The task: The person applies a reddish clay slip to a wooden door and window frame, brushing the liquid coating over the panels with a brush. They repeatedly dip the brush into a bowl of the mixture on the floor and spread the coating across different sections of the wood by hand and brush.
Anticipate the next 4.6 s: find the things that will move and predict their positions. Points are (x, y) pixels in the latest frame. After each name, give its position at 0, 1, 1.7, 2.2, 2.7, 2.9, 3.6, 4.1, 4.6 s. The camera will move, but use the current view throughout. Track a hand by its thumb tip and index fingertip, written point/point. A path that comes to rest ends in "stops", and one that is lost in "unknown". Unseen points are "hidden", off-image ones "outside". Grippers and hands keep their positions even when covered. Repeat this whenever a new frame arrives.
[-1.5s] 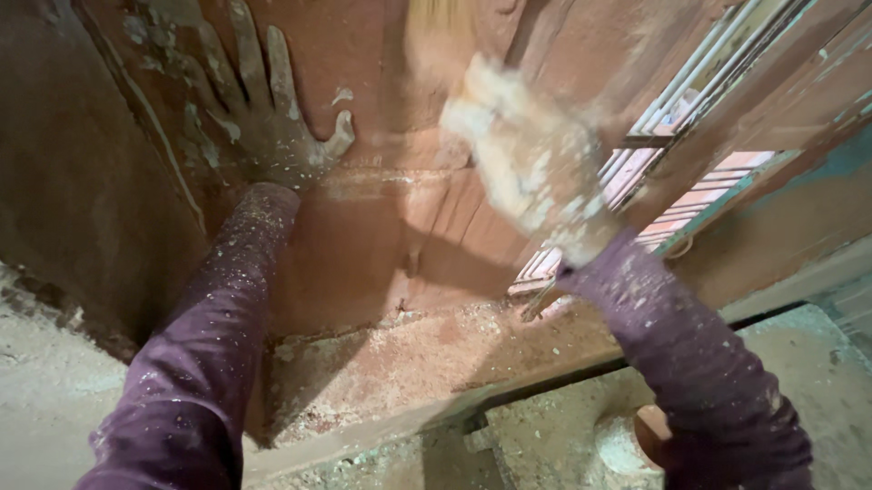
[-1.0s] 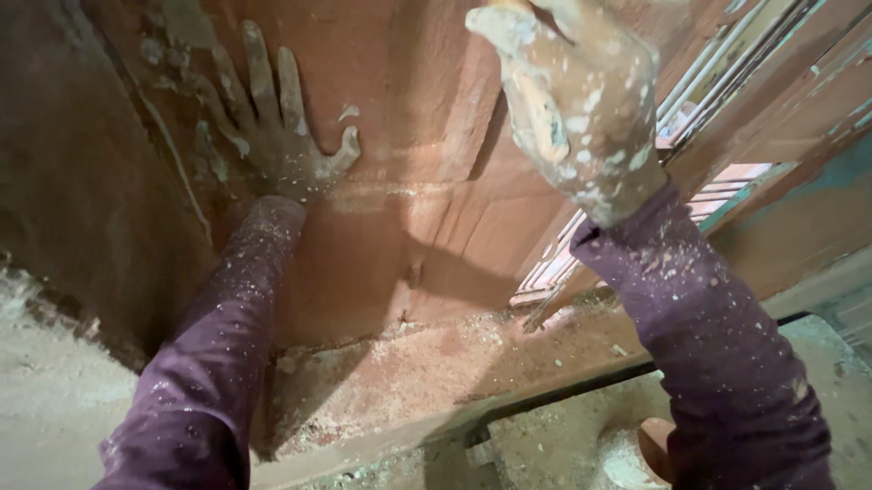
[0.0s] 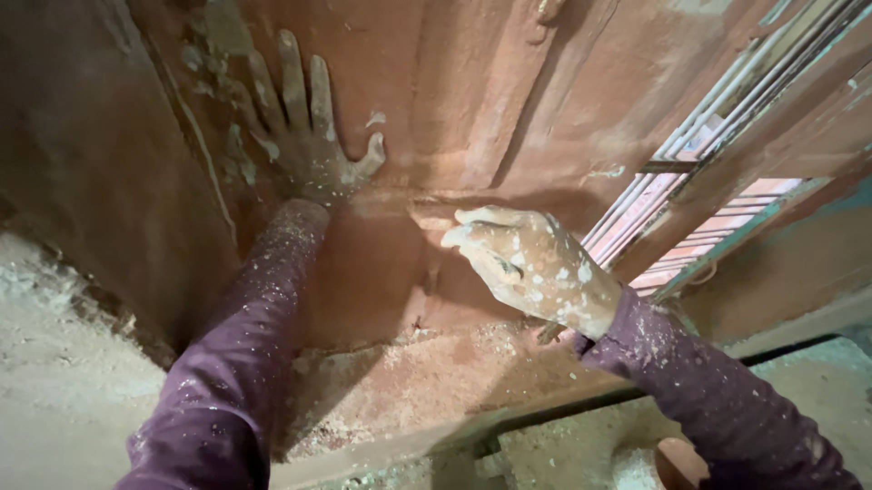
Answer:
wooden-handled paintbrush: (454, 227) (532, 46) (501, 59) (459, 178) (496, 41) (472, 126) (502, 85) (512, 74) (457, 227)
right hand: (469, 234)/(450, 225) (536, 116)/(522, 88) (522, 133)/(494, 113) (489, 225)/(463, 214) (518, 97)/(517, 49) (487, 172)/(469, 153) (524, 131)/(518, 88) (540, 133)/(537, 83) (474, 268)/(455, 254)

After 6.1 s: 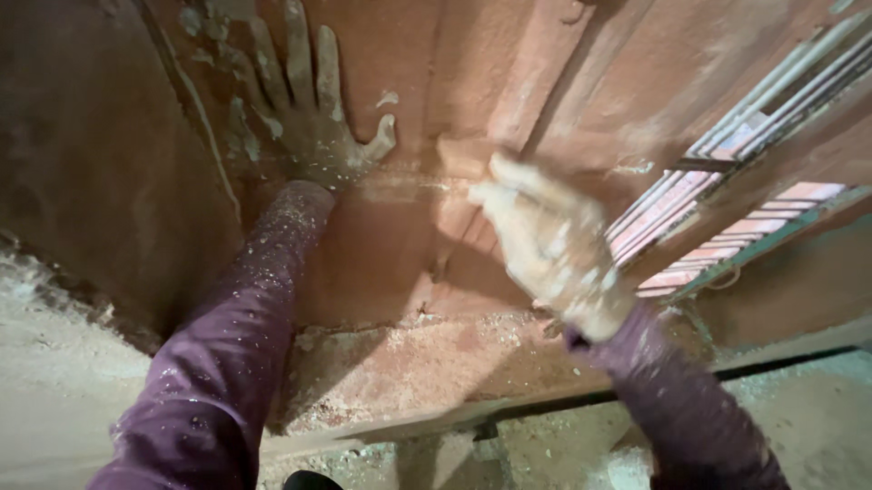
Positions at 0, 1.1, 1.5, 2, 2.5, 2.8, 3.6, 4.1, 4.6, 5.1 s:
wooden-handled paintbrush: (480, 170) (520, 192) outside (448, 206) (642, 20) (478, 148) (466, 157) outside (502, 106) (522, 133)
left hand: (377, 117)/(322, 34) (433, 140)/(374, 62) (421, 189)/(376, 118) (415, 212)/(379, 146) (413, 217)/(382, 150) (416, 216)/(381, 151) (413, 206)/(376, 150) (417, 92)/(373, 24) (410, 90)/(380, 36) (412, 91)/(383, 37)
right hand: (494, 213)/(482, 194) (520, 197)/(524, 186) outside (453, 216)/(456, 213) (598, 13)/outside (477, 169)/(483, 166) (478, 208)/(465, 193) (585, 36)/(570, 1) (521, 171)/(506, 135) (534, 201)/(522, 191)

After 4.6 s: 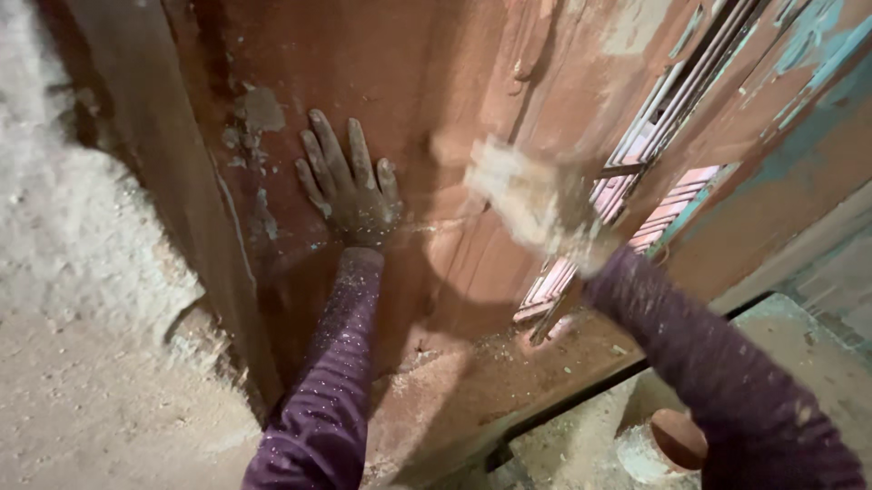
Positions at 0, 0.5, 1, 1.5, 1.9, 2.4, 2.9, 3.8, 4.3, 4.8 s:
wooden-handled paintbrush: (471, 157) (485, 173) (566, 64) (524, 131) (513, 189) (555, 431) outside outside (673, 487) (685, 464)
left hand: (382, 156)/(350, 118) (384, 157)/(353, 119) (387, 157)/(356, 119) (387, 159)/(357, 121) (383, 157)/(353, 119) (428, 180)/(400, 152) outside outside outside outside/(637, 475)
right hand: (496, 202)/(479, 177) (507, 224)/(497, 218) (568, 97)/(564, 90) (531, 153)/(536, 154) (513, 200)/(509, 195) (496, 486)/(493, 477) outside outside outside (687, 474)/(681, 450)

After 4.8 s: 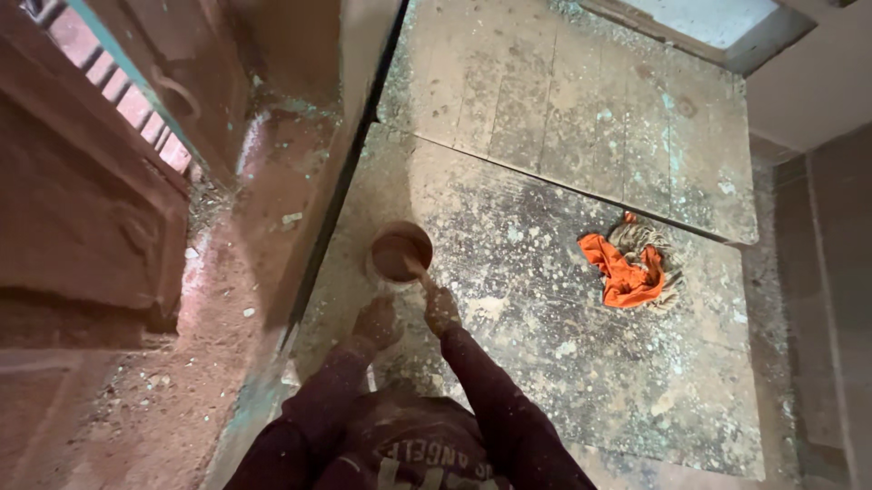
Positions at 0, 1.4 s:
wooden-handled paintbrush: (420, 272) (404, 284)
left hand: (410, 322)/(398, 296) (383, 317)/(384, 285)
right hand: (425, 282)/(412, 259) (398, 284)/(397, 282)

